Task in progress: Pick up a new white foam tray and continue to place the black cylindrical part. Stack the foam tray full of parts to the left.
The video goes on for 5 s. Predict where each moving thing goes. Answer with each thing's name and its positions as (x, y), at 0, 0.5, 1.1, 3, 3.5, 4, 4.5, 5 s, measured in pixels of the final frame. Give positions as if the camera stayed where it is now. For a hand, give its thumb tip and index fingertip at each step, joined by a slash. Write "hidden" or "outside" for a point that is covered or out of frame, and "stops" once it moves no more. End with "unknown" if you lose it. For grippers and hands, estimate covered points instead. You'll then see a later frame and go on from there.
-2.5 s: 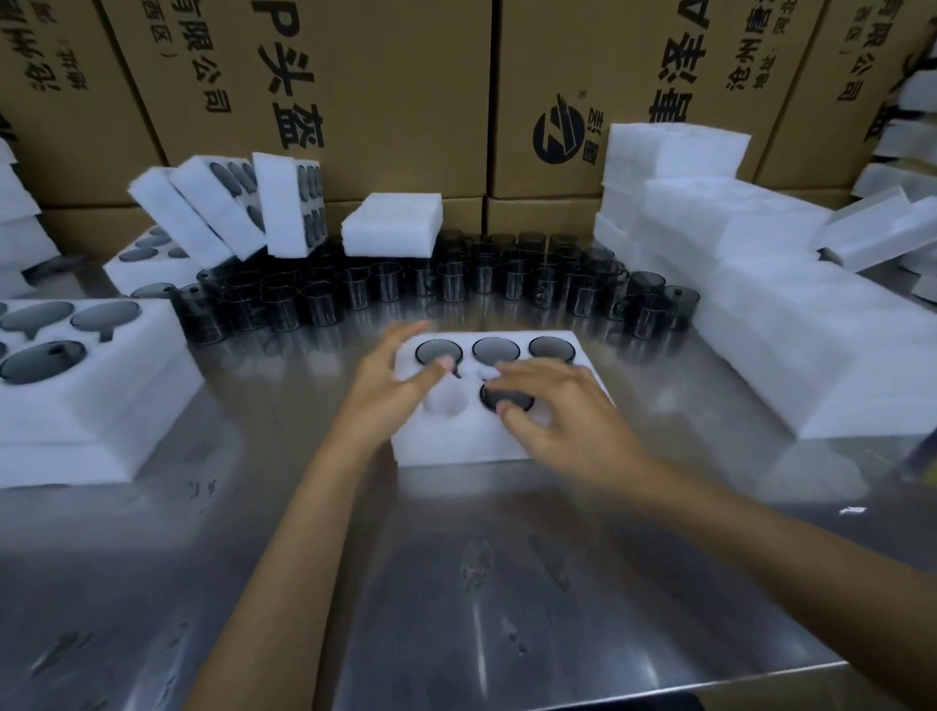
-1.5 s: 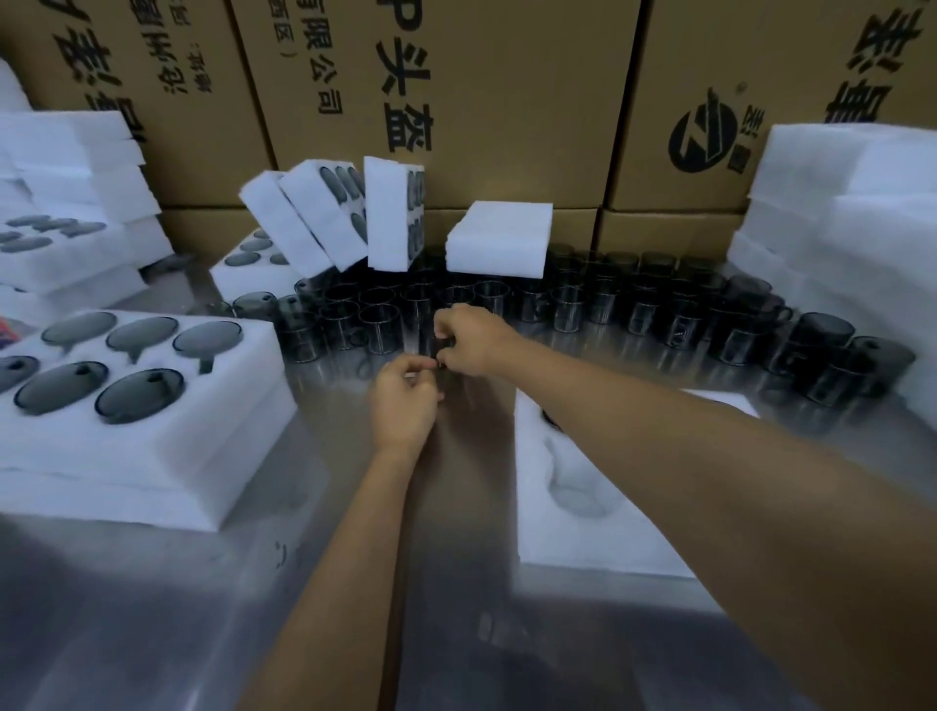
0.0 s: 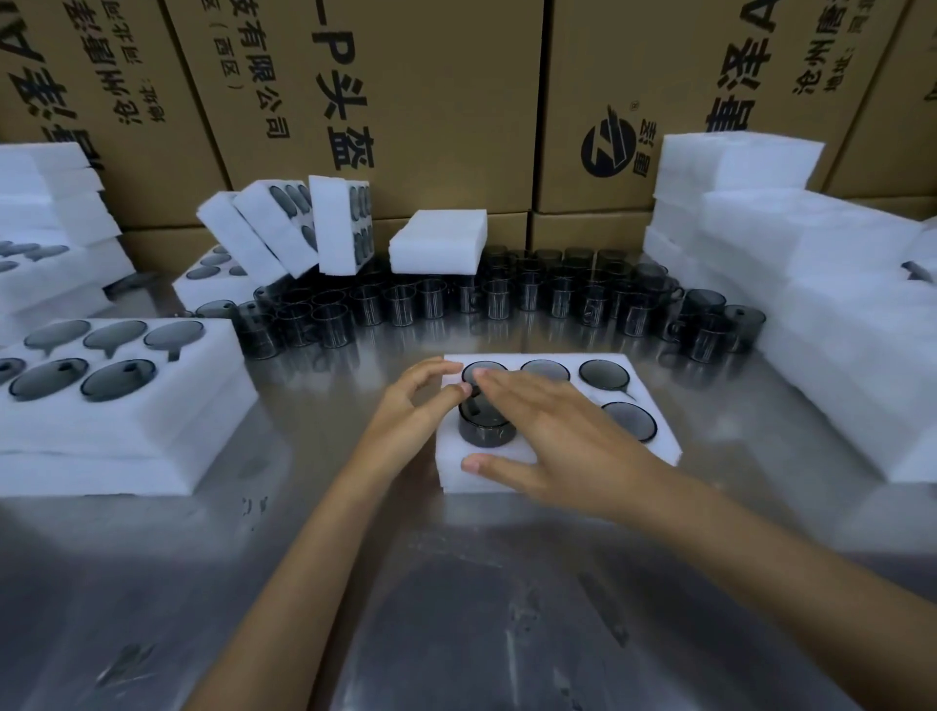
white foam tray: (553, 422) (555, 423) (552, 421) (69, 343) (123, 332) stops
smoky black glass mug: (485, 415) (479, 428) (488, 425) outside outside hidden hidden hidden
white foam tray: (871, 364) (871, 364) (871, 364) (871, 364) (871, 364) (871, 364) outside (820, 345)
left hand: (473, 383)/(470, 364) (474, 410)/(485, 376) (473, 411)/(477, 374) unknown
right hand: (466, 458)/(473, 376) (466, 480)/(473, 393) (588, 399)/(555, 380) (139, 297)/(202, 313) (328, 304)/(338, 337) (608, 301)/(619, 306) (833, 349)/(850, 319) (637, 370)/(616, 313)

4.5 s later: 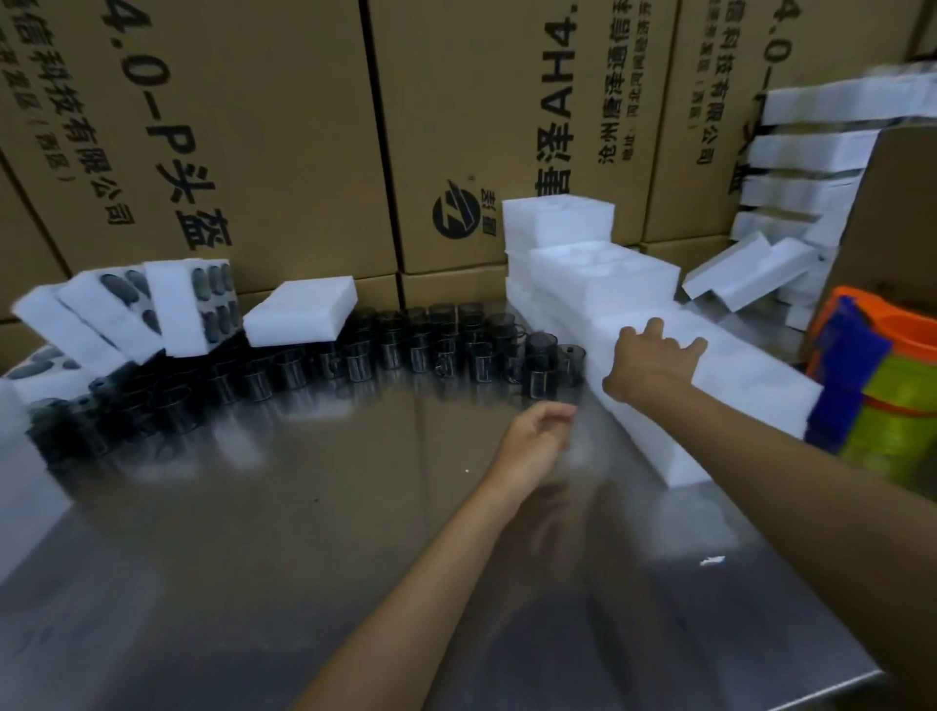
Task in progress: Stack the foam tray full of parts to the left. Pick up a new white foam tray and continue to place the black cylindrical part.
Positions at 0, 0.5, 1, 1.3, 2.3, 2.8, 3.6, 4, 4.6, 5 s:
white foam tray: (706, 374) (470, 401) (322, 468) (318, 465) (343, 455) (345, 462) (343, 463) (348, 469) (359, 486) (363, 503)
smoky black glass mug: hidden hidden hidden hidden (47, 411) (54, 418) (64, 428) (129, 426) (217, 352) (295, 408)
left hand: (560, 430)/(580, 412) (383, 423)/(402, 423) (254, 425)/(265, 420) (154, 438)/(110, 414) (74, 406)/(15, 417) unknown
right hand: (616, 378)/(628, 351) (437, 423)/(420, 372) (326, 489)/(305, 460) (292, 416)/(302, 408) (292, 422)/(304, 414) (284, 427)/(298, 437) (286, 423)/(324, 431) (298, 414)/(317, 426) (378, 434)/(360, 425) (345, 380)/(333, 367)

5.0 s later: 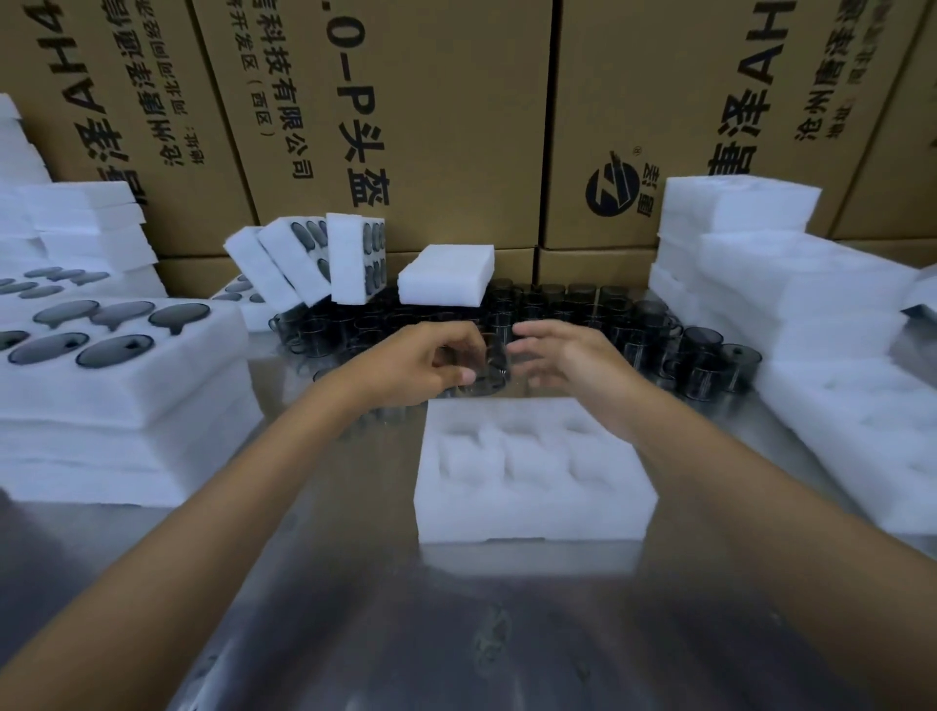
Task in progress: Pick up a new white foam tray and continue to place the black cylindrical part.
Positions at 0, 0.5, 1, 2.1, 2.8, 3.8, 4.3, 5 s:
smoky black glass mug: (477, 367) (456, 405) (458, 413) (465, 431) stops
smoky black glass mug: hidden hidden hidden (377, 384) (383, 348) (523, 405) (524, 420) (515, 438)
left hand: (475, 374)/(486, 365) (449, 417)/(468, 399) (451, 428)/(466, 416) (407, 395)/(414, 355) (401, 357)/(396, 348) (520, 421)/(523, 386) (528, 439)/(520, 394) (406, 393)/(394, 389)
right hand: (522, 347)/(510, 333) (480, 407)/(486, 396) (470, 419)/(475, 383) (485, 420)/(472, 399) (506, 358)/(501, 356) (529, 394)/(522, 375) (523, 415)/(518, 393) (525, 422)/(517, 401)

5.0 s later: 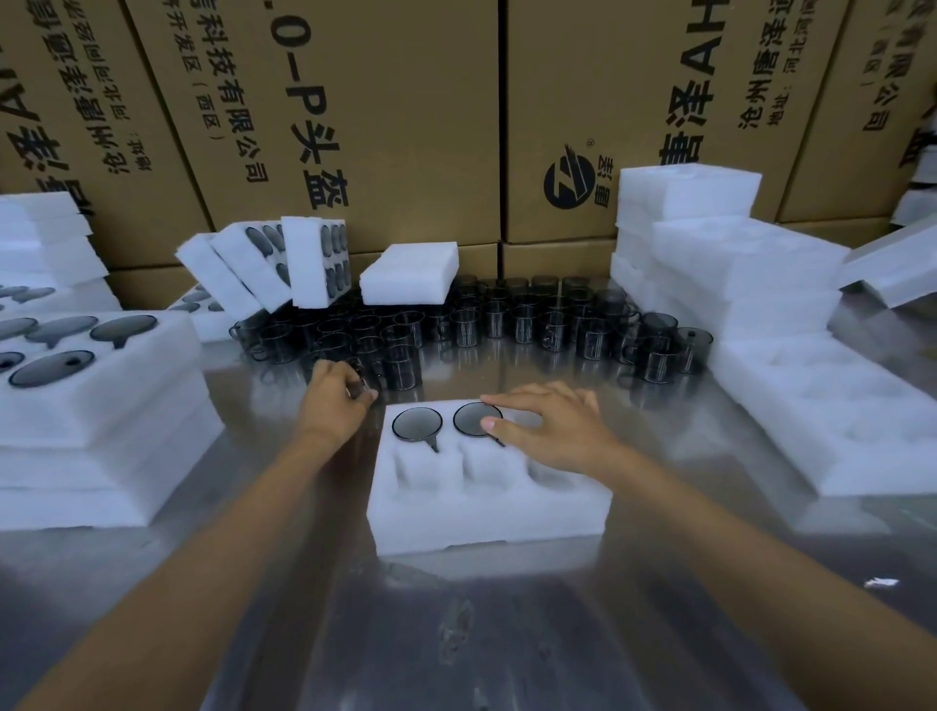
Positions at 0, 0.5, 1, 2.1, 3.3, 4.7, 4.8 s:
smoky black glass mug: (351, 381) (394, 349) (529, 392) (538, 434) hidden hidden (528, 431)
smoky black glass mug: hidden hidden (324, 372) (324, 372) (421, 423) (392, 496) (392, 496)
left hand: (371, 393)/(358, 391) (393, 366)/(381, 350) (522, 414)/(539, 372) (547, 467)/(545, 407) (415, 433)/(420, 414) (370, 420)/(364, 397) (347, 390)/(341, 369)
right hand: (485, 414)/(478, 395) (519, 379)/(498, 385) (550, 383)/(551, 384) (537, 426)/(532, 405) (426, 426)/(425, 370) (425, 427)/(434, 384) (487, 371)/(495, 355)

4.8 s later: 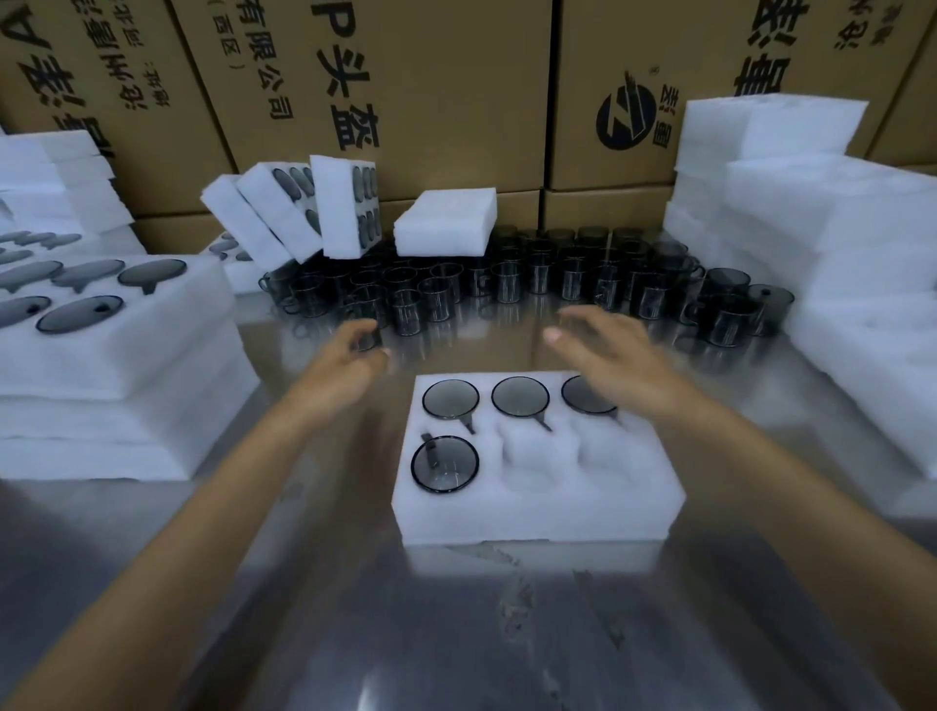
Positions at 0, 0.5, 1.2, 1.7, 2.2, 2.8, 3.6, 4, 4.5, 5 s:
smoky black glass mug: (362, 328) (365, 340) (527, 358) (545, 425) (532, 448) (533, 461) stops
smoky black glass mug: (407, 312) (407, 312) (407, 312) (407, 312) (407, 312) (407, 312) (407, 312) (406, 312) (430, 318) (605, 401)
left hand: (389, 347)/(380, 323) (387, 342)/(365, 345) (579, 386)/(529, 319) (567, 453)/(539, 386) (527, 485)/(521, 411) (526, 475)/(529, 413) (469, 374)/(450, 309) (407, 314)/(404, 296) (449, 334)/(413, 337) (661, 447)/(623, 371)
right hand: (549, 327)/(553, 310) (636, 360)/(623, 356) (521, 338)/(515, 338) (554, 393)/(538, 384) (534, 413)/(534, 407) (523, 447)/(514, 402) (580, 352)/(571, 345) (624, 355)/(625, 381) (630, 356)/(626, 385) (600, 377)/(605, 377)

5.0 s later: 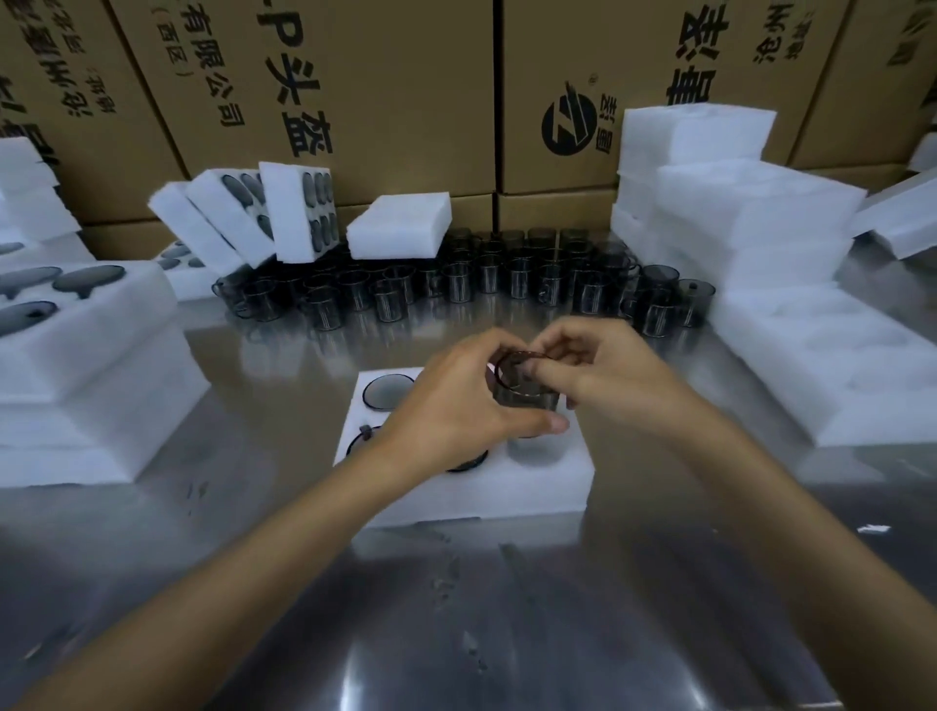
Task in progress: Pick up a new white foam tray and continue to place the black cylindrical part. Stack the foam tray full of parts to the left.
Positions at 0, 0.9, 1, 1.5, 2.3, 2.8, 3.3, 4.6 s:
white foam tray: (466, 447) (466, 447) (466, 447) (466, 447) (457, 450) (453, 443) (390, 411) (191, 437)
smoky black glass mug: (389, 391) (389, 391) (389, 391) hidden hidden (382, 388) (337, 356) (116, 459)
smoky black glass mug: (456, 387) (456, 387) (456, 387) (456, 387) (455, 390) (444, 388) (397, 353) (165, 405)
smoky black glass mug: (521, 383) (521, 383) (521, 383) (521, 383) (518, 388) (513, 381) (463, 352) (203, 363)
smoky black glass mug: (366, 446) (366, 446) (366, 446) (366, 446) (386, 450) (364, 456) (300, 402) (196, 460)
smoky black glass mug: (466, 457) (466, 457) (466, 457) (466, 457) (454, 451) (444, 451) (366, 403) (235, 405)
smoky black glass mug: (524, 387) (535, 439) (535, 439) (531, 442) (523, 454) (524, 443) (442, 401) (266, 363)
left hand: (568, 425)/(539, 359) (517, 437)/(524, 405) (519, 437)/(527, 405) (527, 344)/(505, 371) (553, 350)/(547, 367) (431, 369)/(411, 385) (329, 338)/(335, 345) (500, 406)/(494, 370)
right hand: (519, 365)/(524, 365) (534, 408)/(521, 369) (536, 411)/(524, 367) (614, 364)/(610, 344) (651, 339)/(672, 299) (547, 350)/(521, 387) (480, 349)/(476, 345) (493, 386)/(487, 397)

